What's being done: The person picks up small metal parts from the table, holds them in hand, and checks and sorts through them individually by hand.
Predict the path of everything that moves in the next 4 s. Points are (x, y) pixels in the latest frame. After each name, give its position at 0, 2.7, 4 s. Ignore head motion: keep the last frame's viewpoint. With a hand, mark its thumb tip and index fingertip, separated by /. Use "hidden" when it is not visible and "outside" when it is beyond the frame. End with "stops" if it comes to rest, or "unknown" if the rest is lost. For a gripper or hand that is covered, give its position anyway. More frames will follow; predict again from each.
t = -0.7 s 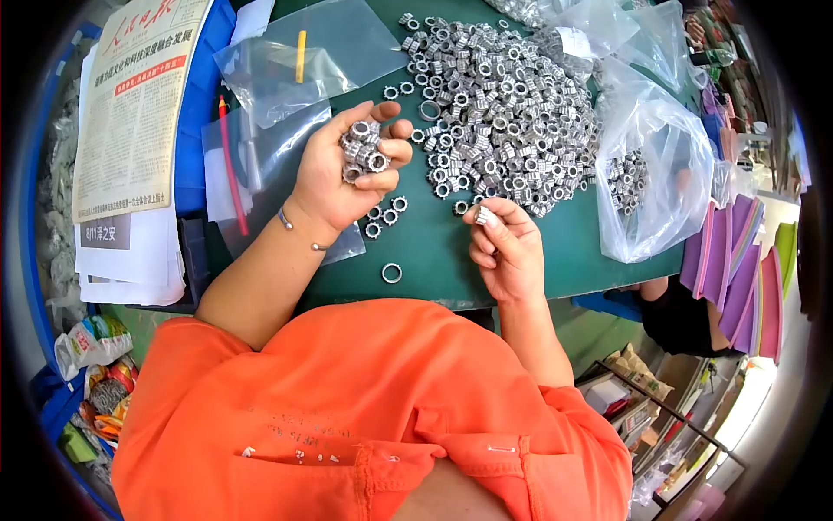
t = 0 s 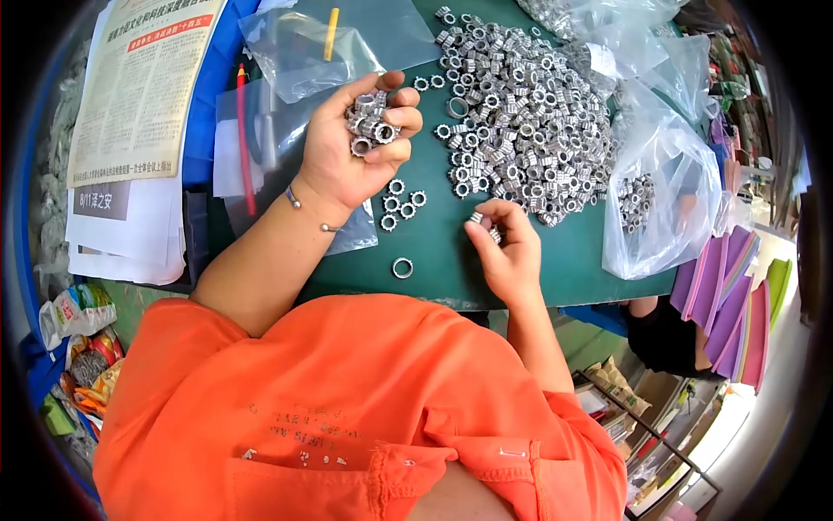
handful of ridged metal rings: (370, 122) hidden (346, 106)
small bunch of ridged metal rings: (485, 227) (434, 219) (429, 213)
right hand: (466, 224)/(478, 209) (426, 218)/(420, 205) (404, 211)/(407, 200)

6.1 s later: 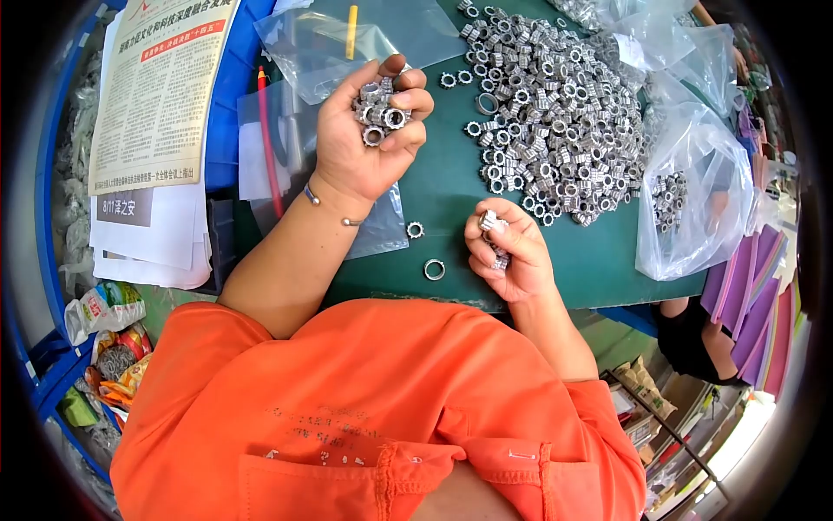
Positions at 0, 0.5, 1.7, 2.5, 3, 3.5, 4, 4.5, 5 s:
handful of ridged metal rings: (377, 111) (381, 113) (447, 157) (443, 150) (437, 151) stops
small bunch of ridged metal rings: hidden hidden hidden (554, 157) (515, 161) (523, 181) (512, 174) (514, 163) (518, 174)
left hand: (373, 63)/(399, 60) (373, 63)/(397, 62) (440, 98)/(495, 100) (434, 93)/(488, 94) stops
right hand: (498, 222)/(484, 206) (422, 243)/(420, 224) (501, 162)/(506, 140) (543, 162)/(545, 137) (524, 155)/(514, 138) (533, 150)/(519, 152) (488, 165)/(495, 151) (523, 163)/(514, 147) (494, 166)/(504, 151)

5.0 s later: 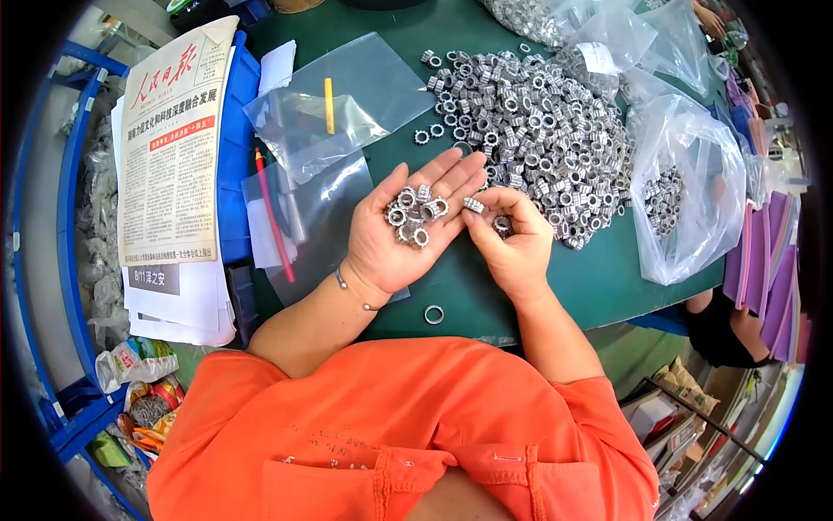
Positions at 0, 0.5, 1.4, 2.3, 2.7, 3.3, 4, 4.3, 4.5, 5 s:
small bunch of ridged metal rings: (492, 218) (505, 215) (489, 215) (471, 218) (492, 223) (466, 197) (496, 200) (481, 205) (472, 206) (449, 209)
right hand: (469, 214)/(476, 198) (509, 204)/(488, 189) (488, 211)/(482, 191) (448, 222)/(455, 207) (489, 215)/(487, 198) (452, 198)/(452, 188) (502, 179)/(497, 164) (449, 208)/(454, 195) (439, 207)/(440, 196) (433, 212)/(425, 194)

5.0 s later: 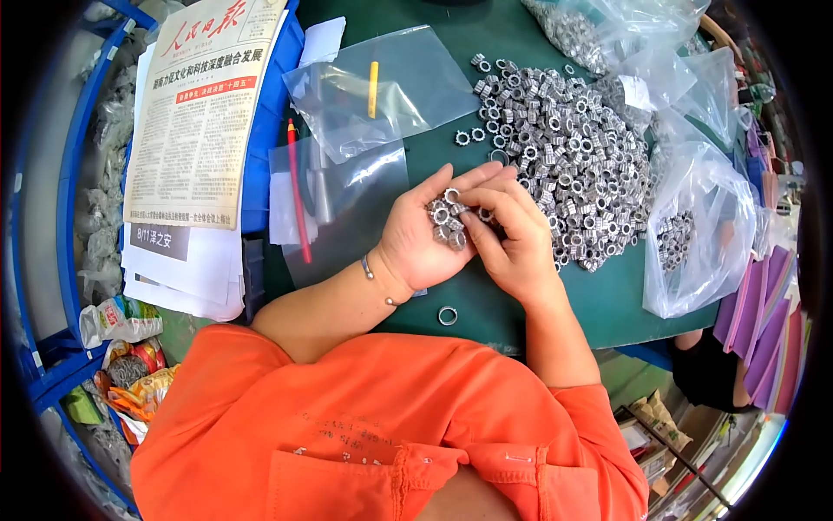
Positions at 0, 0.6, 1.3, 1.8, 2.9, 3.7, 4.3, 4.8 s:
handful of ridged metal rings: (448, 218) (446, 217) (441, 211) (433, 202) (434, 203) (433, 213) stops
small bunch of ridged metal rings: (487, 215) (510, 208) (505, 223) (502, 225) (486, 229) (495, 218) (510, 220) (487, 227)
left hand: (448, 163)/(499, 163) (447, 161)/(497, 158) (440, 159)/(493, 155) (431, 153)/(483, 147) (435, 153)/(489, 149) (433, 153)/(493, 155) stops
right hand: (470, 215)/(467, 196) (509, 205)/(497, 200) (475, 224)/(477, 210) (482, 230)/(482, 214) (461, 235)/(460, 212) (493, 200)/(482, 198) (526, 191)/(500, 189) (453, 223)/(457, 203)

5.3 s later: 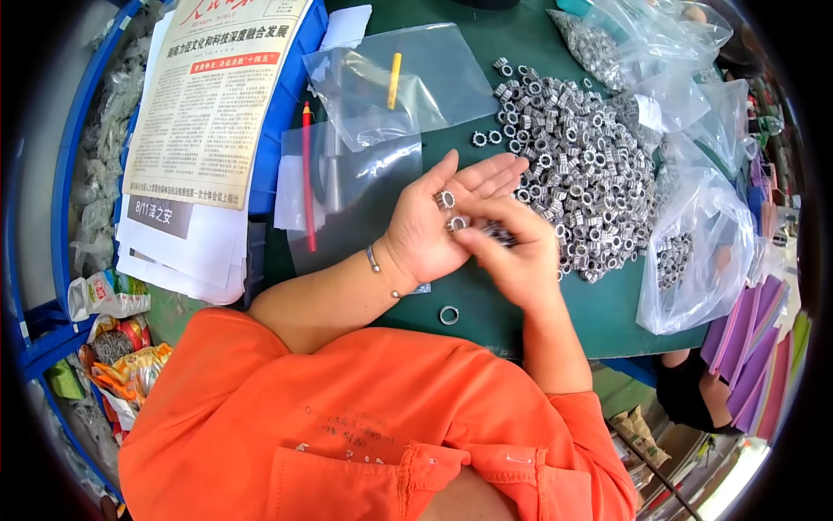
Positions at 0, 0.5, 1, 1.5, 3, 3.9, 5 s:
small bunch of ridged metal rings: (497, 233) (502, 234) (488, 228) (586, 246) hidden hidden hidden
left hand: (453, 150)/(511, 156) (450, 147)/(510, 152) (455, 147)/(518, 162) (450, 145)/(510, 155) (475, 211)/(489, 195) (480, 298)/(493, 198) (505, 279)/(534, 211)
right hand: (469, 237)/(471, 214) (479, 240)/(481, 228) (460, 219)/(463, 195) (586, 237)/(596, 228) (544, 245)/(549, 234) (521, 229)/(523, 216) (528, 260)/(546, 223)

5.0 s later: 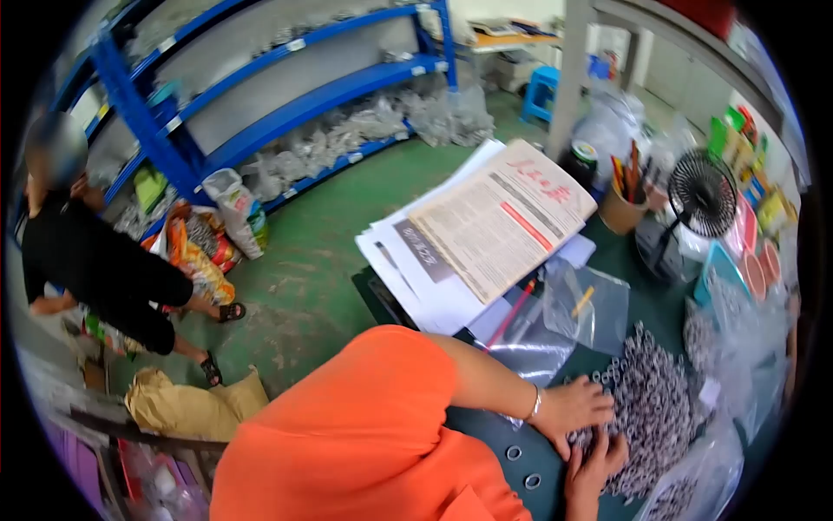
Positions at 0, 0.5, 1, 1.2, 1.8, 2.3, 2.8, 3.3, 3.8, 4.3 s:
handful of ridged metal rings: hidden hidden (585, 421) (585, 418) (593, 396) (596, 373) (597, 375) (609, 374) (609, 364) (609, 367)
few ridged metal rings: hidden hidden (599, 474) (589, 476) (582, 493) (592, 503) (601, 474) (606, 486) (587, 497) (593, 517)
left hand: (560, 453)/(605, 418) (579, 435)/(603, 421) (584, 422)/(598, 417) (583, 422)/(597, 413) (600, 403)/(601, 398) (613, 352)/(614, 356) (613, 353)/(613, 357) (625, 352)/(626, 353) (626, 343)/(627, 345) (626, 345)/(628, 346)
right hand: (580, 450)/(606, 430) (564, 474)/(585, 461) (594, 489)/(604, 486) (582, 478)/(597, 477) (572, 495)/(602, 491) (589, 503)/(601, 493) (595, 476)/(605, 473) (599, 494)/(606, 488) (577, 494)/(590, 491) (605, 509)/(603, 503)

